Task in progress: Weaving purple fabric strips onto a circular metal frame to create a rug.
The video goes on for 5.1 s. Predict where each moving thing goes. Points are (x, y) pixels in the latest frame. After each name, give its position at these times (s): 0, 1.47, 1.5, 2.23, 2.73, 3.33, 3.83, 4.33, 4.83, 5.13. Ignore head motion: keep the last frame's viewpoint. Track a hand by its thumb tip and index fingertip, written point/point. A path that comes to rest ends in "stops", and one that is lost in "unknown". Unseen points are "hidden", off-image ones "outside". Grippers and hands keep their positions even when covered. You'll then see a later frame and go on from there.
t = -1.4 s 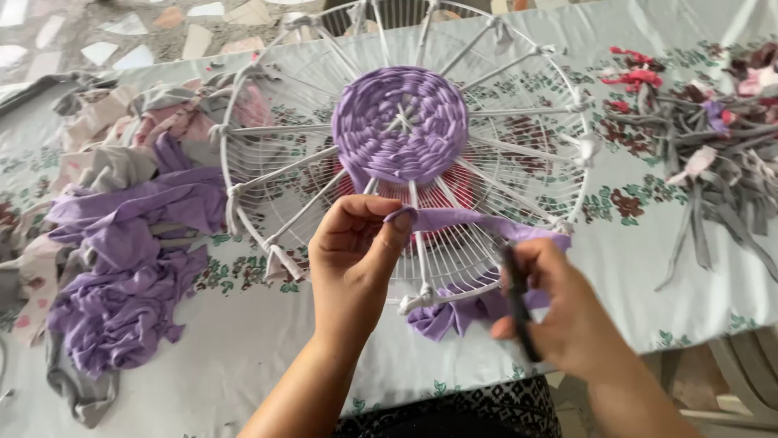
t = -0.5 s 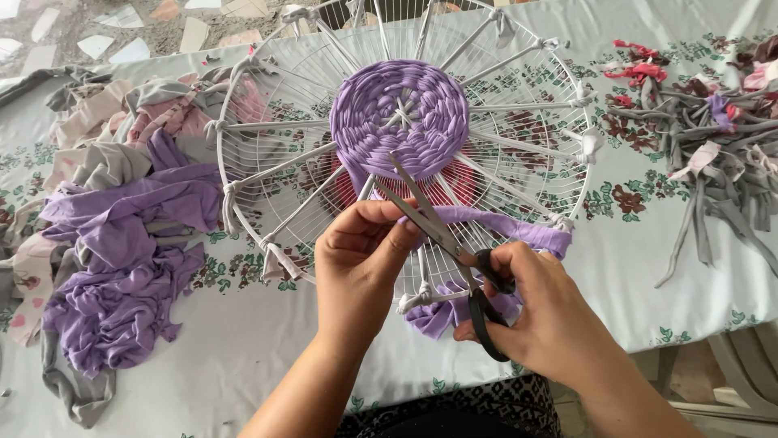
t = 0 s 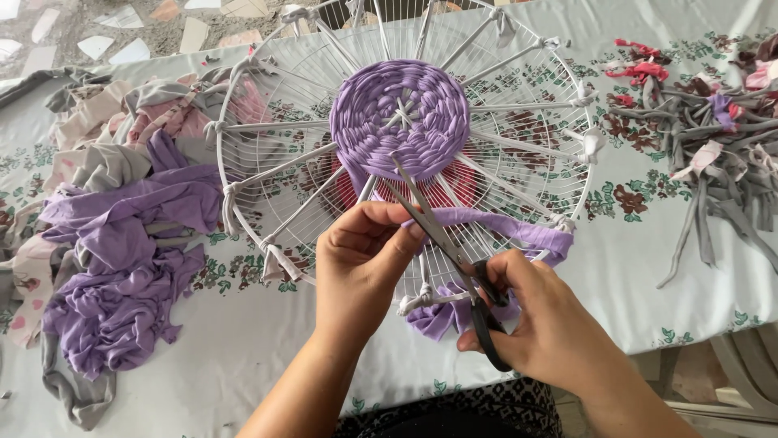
black-handled scissors: (462, 268) (619, 240) stops
long purple fabric strip: (511, 227) (472, 303) (472, 303) (465, 300) (466, 298) (466, 219) (511, 193) (451, 209) (546, 266) (450, 236)
left hand: (417, 231)/(415, 221) (418, 226)/(397, 218) (411, 223)/(387, 217) (406, 227)/(385, 233) (389, 225)/(358, 204) (260, 188)/(242, 184) (392, 193)/(389, 186) (222, 146)/(195, 153) (354, 179)/(351, 188) (397, 195)/(366, 186)
right hand: (452, 350)/(484, 287) (437, 225)/(423, 211) (431, 227)/(421, 216) (441, 195)/(455, 183) (442, 195)/(440, 161) (585, 251)/(578, 231) (627, 241)/(625, 211) (670, 249)/(647, 244) unknown

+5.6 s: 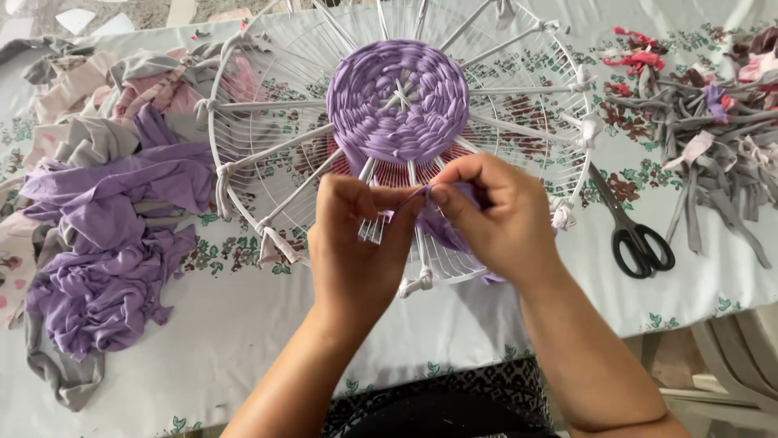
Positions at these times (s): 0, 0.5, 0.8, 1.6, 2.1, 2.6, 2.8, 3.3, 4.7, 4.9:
long purple fabric strip: (440, 221) (437, 208) (444, 212) (438, 203) (438, 221) (455, 240) (450, 233) (460, 228) (459, 225) (433, 263)
left hand: (415, 205)/(369, 210) (406, 208)/(355, 202) (423, 213)/(383, 224) (421, 214)/(440, 215) (429, 213)/(430, 212) (443, 216)/(419, 210) (462, 228)/(442, 205) (414, 216)/(419, 196) (437, 231)/(422, 223) (399, 218)/(394, 209)
right hand: (432, 194)/(438, 193) (422, 217)/(425, 201) (441, 197)/(443, 192) (442, 203)/(445, 194) (433, 236)/(443, 226) (452, 227)/(457, 219) (454, 227)/(458, 223) (502, 171)/(496, 169) (615, 70)/(630, 46) (504, 139)/(502, 108)

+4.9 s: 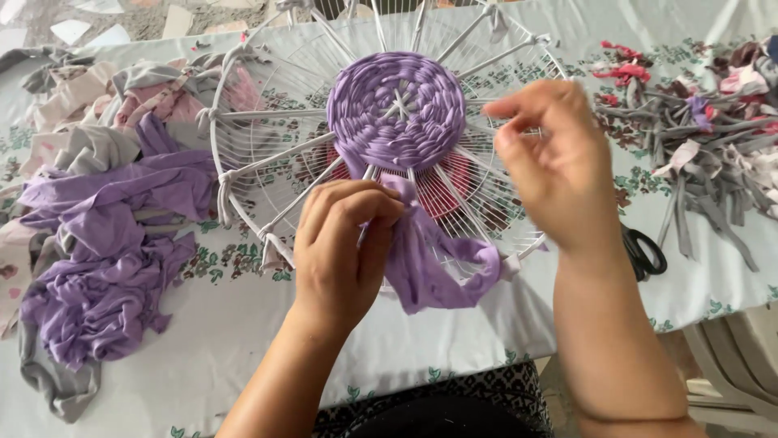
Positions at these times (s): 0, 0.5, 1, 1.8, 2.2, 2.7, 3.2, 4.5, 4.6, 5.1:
long purple fabric strip: (432, 262) (438, 229) (433, 217) (440, 208) (452, 192) (447, 182) (565, 149) (544, 171) (503, 183) (520, 176)
left hand: (397, 217)/(393, 208) (388, 222)/(388, 216) (412, 217)/(415, 206) (391, 209)/(395, 198) (415, 220)/(416, 213) (403, 211)/(398, 202) (346, 188)/(355, 192) (408, 191)/(409, 185) (422, 198)/(424, 192) (404, 204)/(405, 202)
right hand: (500, 140)/(498, 109) (561, 129)/(551, 118) (467, 190)/(448, 163) (521, 165)/(516, 140) (506, 143)/(485, 144) (464, 191)/(454, 138) (737, 114)/(708, 93) (649, 139)/(657, 109) (517, 179)/(514, 140) (509, 188)/(503, 212)

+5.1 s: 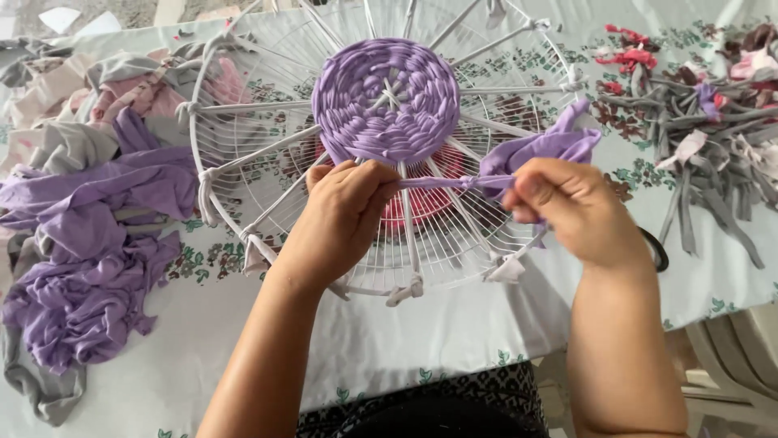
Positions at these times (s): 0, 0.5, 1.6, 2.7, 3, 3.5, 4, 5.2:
long purple fabric strip: (523, 164) (528, 154) (493, 252) (380, 163) (373, 230) (359, 239) (446, 199) (419, 227)
round white wire frame with purple weaving: (388, 94) (388, 94) (399, 109) (399, 97) (399, 97) (399, 97) (402, 105) (422, 126)
left hand: (400, 195)/(402, 192) (392, 185)/(392, 192) (288, 200)/(294, 174) (367, 212)/(357, 190) (389, 244)/(375, 180) (351, 234)/(347, 202) (350, 228)/(365, 191) (395, 260)/(402, 230)
right hand: (511, 177)/(504, 202) (513, 165)/(503, 189) (558, 322)/(556, 324) (408, 168)/(393, 165) (412, 250)/(390, 226) (381, 261)/(367, 210) (460, 202)/(437, 184) (426, 253)/(415, 223)

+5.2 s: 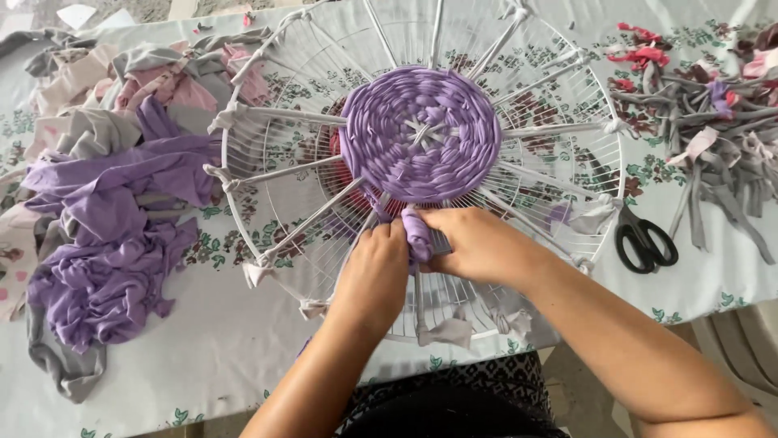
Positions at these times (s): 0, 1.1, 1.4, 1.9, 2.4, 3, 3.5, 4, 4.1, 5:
long purple fabric strip: (417, 235) (502, 214) (519, 209) (437, 253) (426, 237) (443, 245) (505, 196) (456, 229) (445, 227) (535, 151)
round white wire frame with purple weaving: (421, 131) (420, 131) (420, 125) (421, 132) (421, 132) (419, 128) (414, 135) (418, 136) (414, 134) (398, 140)
left hand: (392, 267)/(399, 236) (388, 239)/(368, 185) (351, 226)/(346, 189) (433, 276)/(437, 242) (416, 272)/(427, 262) (364, 233)/(377, 212) (383, 214)/(381, 178) (425, 272)/(440, 242) (412, 264)/(428, 246) (387, 258)/(379, 195)
right hand: (424, 264)/(413, 232) (514, 227)/(499, 199) (512, 228)/(506, 187) (453, 280)/(422, 202) (475, 272)/(439, 225) (474, 250)/(463, 241) (514, 200)/(517, 181) (517, 232)/(492, 233) (495, 235)/(470, 218) (565, 164)/(562, 131)

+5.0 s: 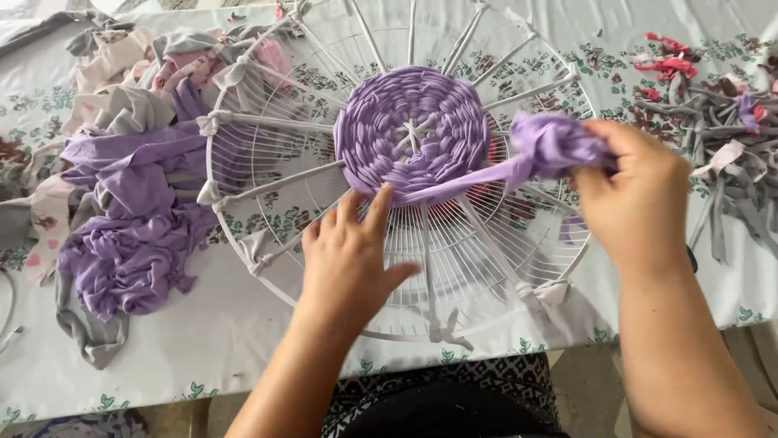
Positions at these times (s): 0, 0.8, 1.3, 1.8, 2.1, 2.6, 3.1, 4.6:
long purple fabric strip: (547, 146) (431, 224) (426, 235) (503, 204) (474, 183) (438, 200) (395, 201) (432, 225)
round white wire frame with purple weaving: (412, 133) (423, 115) (420, 114) (414, 113) (420, 119) (422, 114) (403, 105) (418, 114)
left hand: (396, 246)/(391, 185) (390, 232)/(386, 173) (417, 260)/(433, 215) (330, 220)/(342, 192) (420, 272)/(448, 221) (448, 269)/(442, 251) (384, 235)/(394, 229) (420, 243)/(417, 221)
right hand: (576, 160)/(575, 127) (457, 246)/(444, 241) (446, 266)/(429, 230) (511, 205)/(501, 179) (486, 194)/(487, 175) (458, 202)/(455, 193) (473, 217)/(460, 216) (447, 241)/(424, 225)

